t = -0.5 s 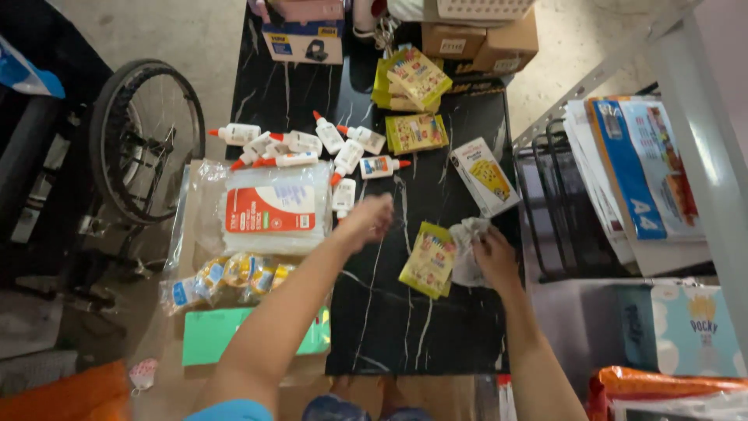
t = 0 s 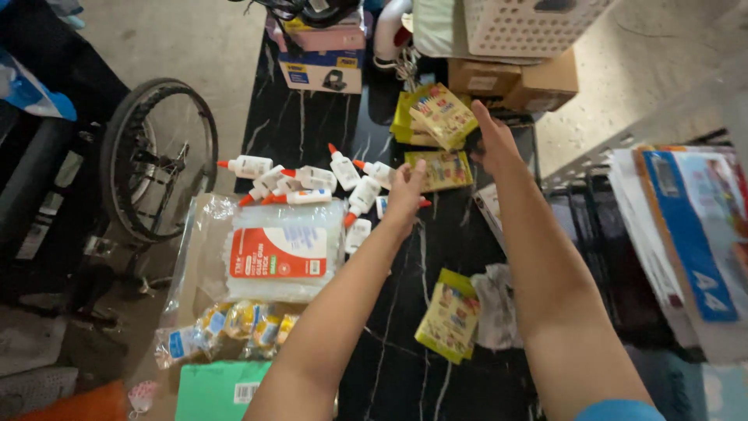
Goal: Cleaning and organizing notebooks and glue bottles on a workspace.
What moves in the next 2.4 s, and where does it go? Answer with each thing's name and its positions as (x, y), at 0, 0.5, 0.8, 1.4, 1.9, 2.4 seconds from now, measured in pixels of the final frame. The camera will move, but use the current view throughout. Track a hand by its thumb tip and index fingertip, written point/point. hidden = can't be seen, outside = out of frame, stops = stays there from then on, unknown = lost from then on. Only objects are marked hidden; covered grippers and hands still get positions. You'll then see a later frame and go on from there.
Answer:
stack of yellow crayon boxes: (441, 115) (424, 124) (430, 135) (414, 138) (378, 266) (378, 273)
left hand: (421, 163)/(411, 165) (410, 133)/(409, 132) (420, 138)/(419, 133) (388, 129)/(414, 121) (379, 246)/(387, 244) (362, 279)/(365, 267)
right hand: (477, 107)/(475, 118) (440, 124)/(448, 119) (443, 114)/(469, 96) (429, 132)/(443, 124) (401, 260)/(397, 256) (479, 304)/(490, 289)

